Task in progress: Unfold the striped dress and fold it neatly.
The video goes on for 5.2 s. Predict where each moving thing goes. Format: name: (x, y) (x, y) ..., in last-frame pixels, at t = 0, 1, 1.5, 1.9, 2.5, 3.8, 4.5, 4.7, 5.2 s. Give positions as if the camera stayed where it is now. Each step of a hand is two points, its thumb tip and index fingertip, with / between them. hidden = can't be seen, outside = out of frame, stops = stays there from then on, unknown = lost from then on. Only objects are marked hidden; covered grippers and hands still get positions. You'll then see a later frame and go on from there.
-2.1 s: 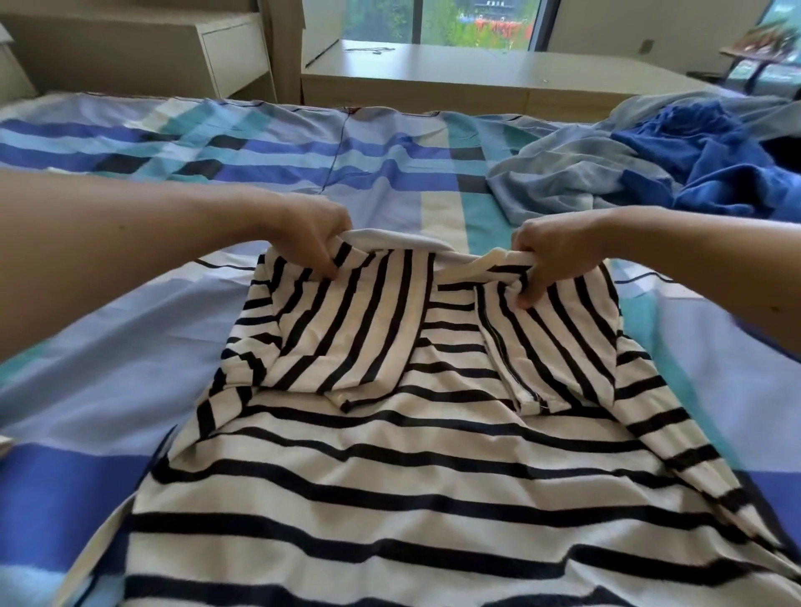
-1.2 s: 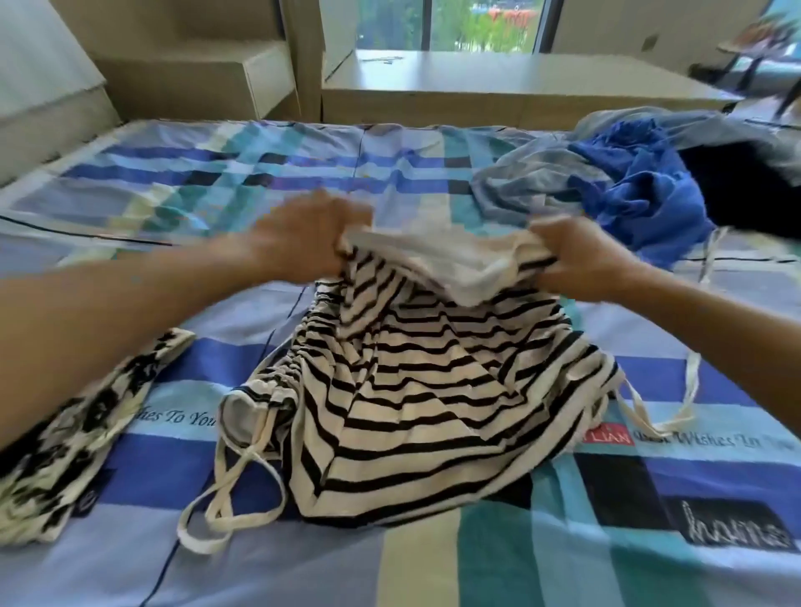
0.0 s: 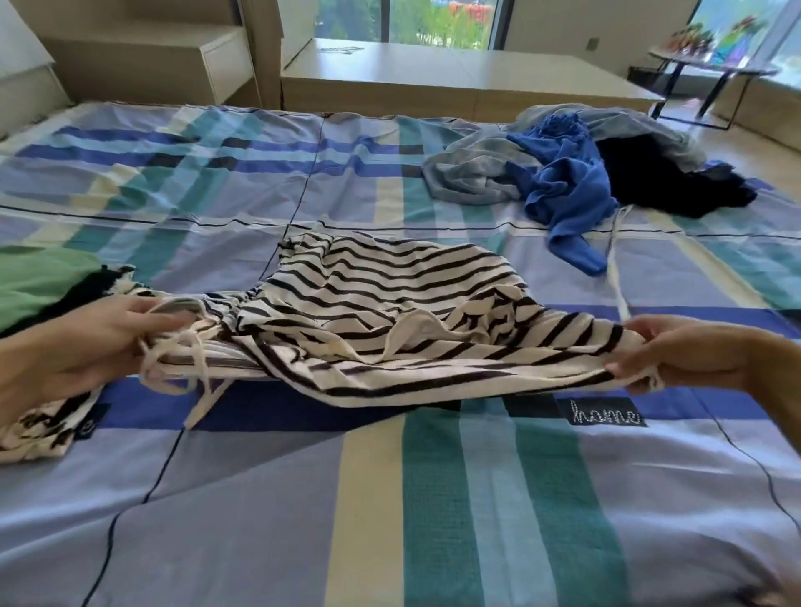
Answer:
black and white striped dress: (394, 323) (393, 349) (398, 347) (398, 351) (396, 365) (389, 350) (347, 344) (326, 341) (324, 358)
left hand: (185, 329)/(206, 323) (278, 389)/(315, 334) (267, 329)/(308, 328) (253, 316)/(285, 325) (315, 341)/(313, 323) (601, 388)/(550, 323) (452, 302)/(451, 279) (298, 311)/(288, 291) (304, 371)/(299, 346)
right hand: (620, 392)/(596, 374) (490, 380)/(458, 322) (486, 344)/(458, 333) (503, 318)/(503, 329) (495, 285)/(501, 272) (503, 295)/(533, 254) (440, 227)/(425, 199) (301, 203)/(301, 165) (429, 357)/(439, 330)

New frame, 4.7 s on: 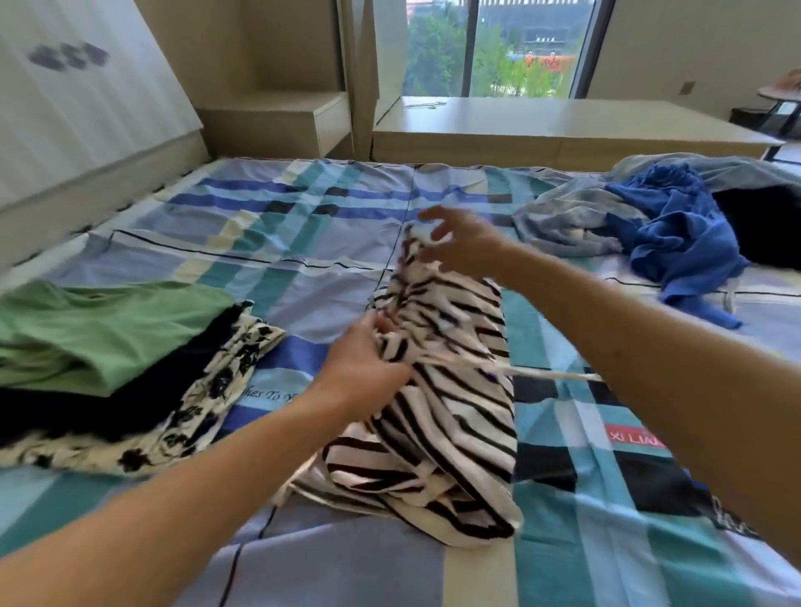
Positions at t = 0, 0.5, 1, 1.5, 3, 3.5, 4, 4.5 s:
black and white striped dress: (432, 394) (422, 408) (410, 422) (424, 422) (405, 404) (392, 406) (395, 404) (391, 422)
left hand: (412, 363)/(402, 342) (407, 423)/(400, 395) (522, 408)/(469, 293) (442, 240)/(444, 267) (287, 484)/(283, 405) (284, 442)/(251, 453) (267, 372)/(265, 375) (286, 346)/(283, 362)
right hand: (416, 256)/(416, 221) (533, 421)/(540, 390) (454, 358)/(457, 367) (468, 434)/(444, 389) (383, 525)/(373, 406) (379, 473)/(392, 394) (337, 494)/(328, 430) (280, 359)/(280, 349)

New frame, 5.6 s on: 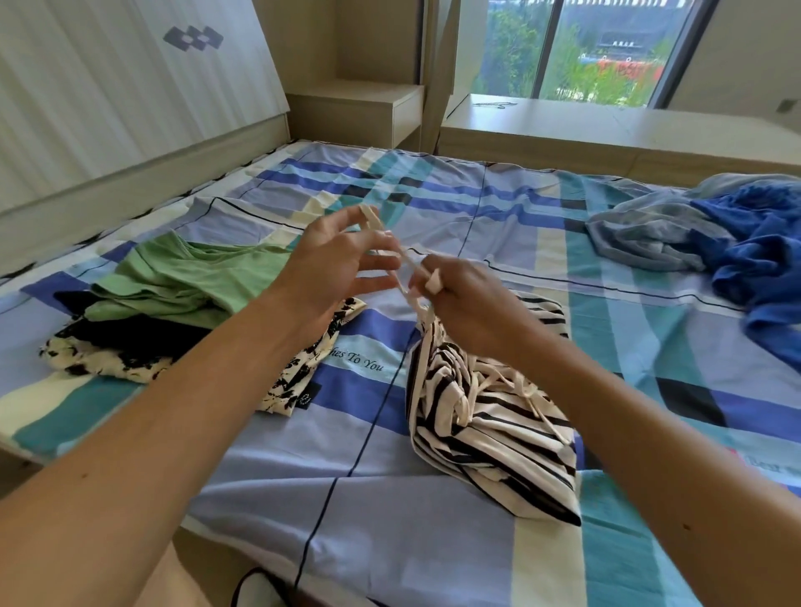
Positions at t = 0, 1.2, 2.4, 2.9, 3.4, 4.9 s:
black and white striped dress: (491, 400) (482, 399) (483, 391) (492, 395) (495, 388) (472, 396)
left hand: (388, 236)/(391, 221) (518, 296)/(544, 257) (454, 222)/(463, 240) (426, 368)/(493, 350) (410, 411)/(467, 383) (477, 418)/(471, 344)
right hand: (424, 286)/(423, 298) (538, 271)/(536, 268) (506, 401)/(505, 361) (546, 412)/(547, 363) (528, 454)/(489, 395) (491, 390)/(490, 352)

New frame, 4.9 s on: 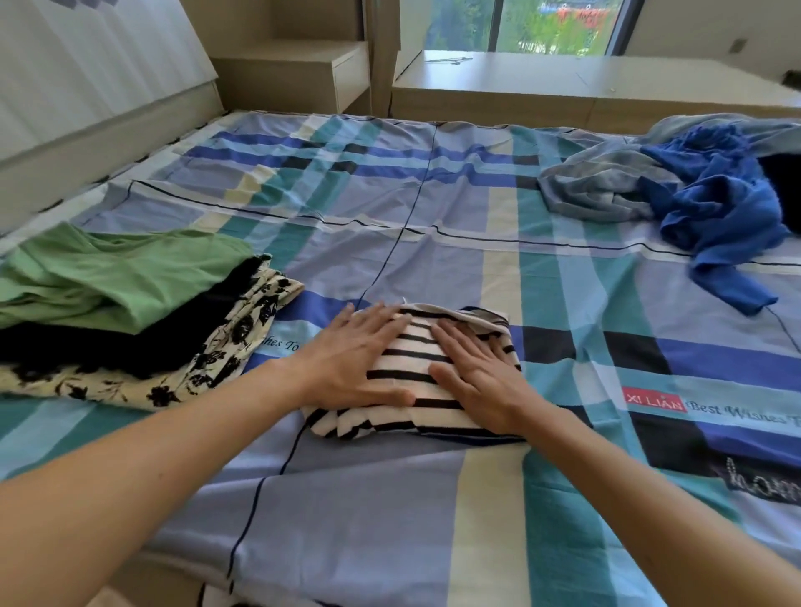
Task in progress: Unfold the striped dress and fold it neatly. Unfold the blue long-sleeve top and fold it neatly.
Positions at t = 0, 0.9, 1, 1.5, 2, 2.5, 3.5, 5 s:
black and white striped dress: (413, 373) (406, 377) (410, 381) (415, 374) (409, 375) (368, 342) (96, 274) hidden
left hand: (414, 397)/(410, 318) (326, 351)/(345, 348) (400, 362)/(409, 331) (406, 406)/(397, 330) (373, 349)/(362, 360) (353, 320)/(355, 314) (97, 234)/(104, 226) (573, 348)/(558, 318)
right hand: (432, 364)/(433, 324) (429, 363)/(433, 323) (419, 349)/(420, 312) (494, 324)/(505, 302) (455, 360)/(469, 374) (445, 331)/(449, 310) (68, 235)/(123, 214) (650, 319)/(666, 300)

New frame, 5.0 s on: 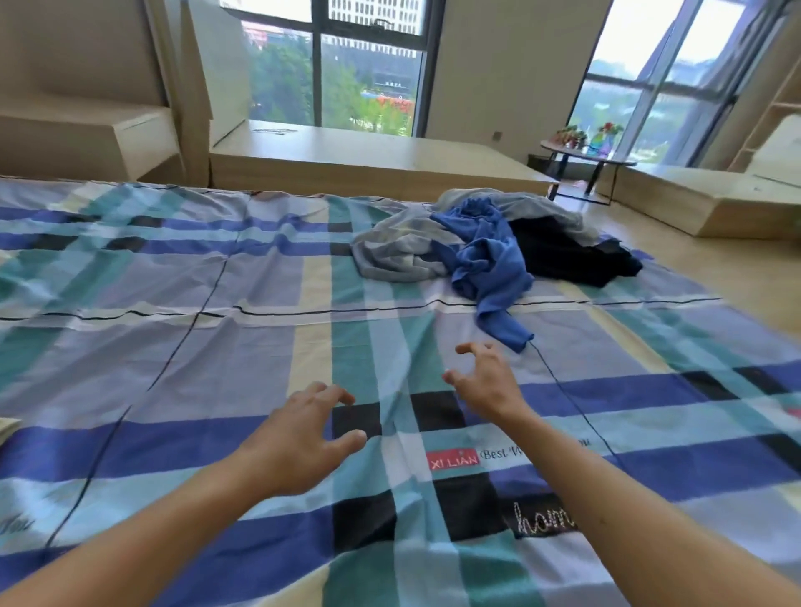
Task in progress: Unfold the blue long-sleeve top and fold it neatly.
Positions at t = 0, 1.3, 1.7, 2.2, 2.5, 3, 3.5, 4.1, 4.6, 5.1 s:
blue long-sleeve top: (486, 260) (439, 305) (412, 353) (357, 453) (339, 450) (311, 421) (325, 354) (338, 461) (340, 431) (385, 407)
left hand: (368, 430)/(357, 396) (273, 411)/(281, 412) (140, 451)/(169, 448) (309, 499)/(308, 373) (195, 453)/(242, 455) (334, 455)/(306, 425) (171, 303)/(201, 282) (219, 475)/(221, 449) (238, 343)/(259, 325) (352, 424)/(319, 354)
right hand: (445, 373)/(457, 352) (337, 298)/(340, 295) (436, 395)/(426, 389) (308, 463)/(281, 441) (406, 411)/(365, 400) (322, 343)/(319, 378) (371, 242)/(364, 256) (413, 377)/(421, 367) (302, 360)/(298, 342) (376, 272)/(342, 297)

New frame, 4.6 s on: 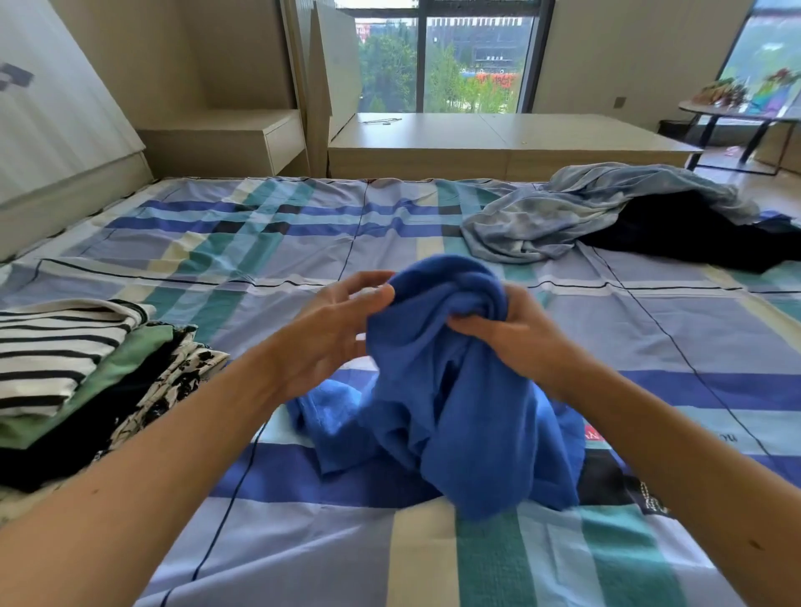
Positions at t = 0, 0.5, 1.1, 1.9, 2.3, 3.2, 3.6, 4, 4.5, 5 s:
blue long-sleeve top: (457, 394) (496, 377) (467, 417) (466, 402) (450, 298) (419, 207) (455, 183) (512, 113) outside (469, 331)
left hand: (404, 299)/(409, 289) (491, 376)/(457, 316) (445, 293)/(437, 296) (461, 337)/(432, 324) (395, 99)/(373, 95) outside outside outside unknown
right hand: (445, 320)/(444, 303) (515, 243)/(480, 267) (476, 269)/(456, 326) (504, 308)/(490, 306) (583, 177)/(582, 164) (655, 40)/outside outside outside unknown

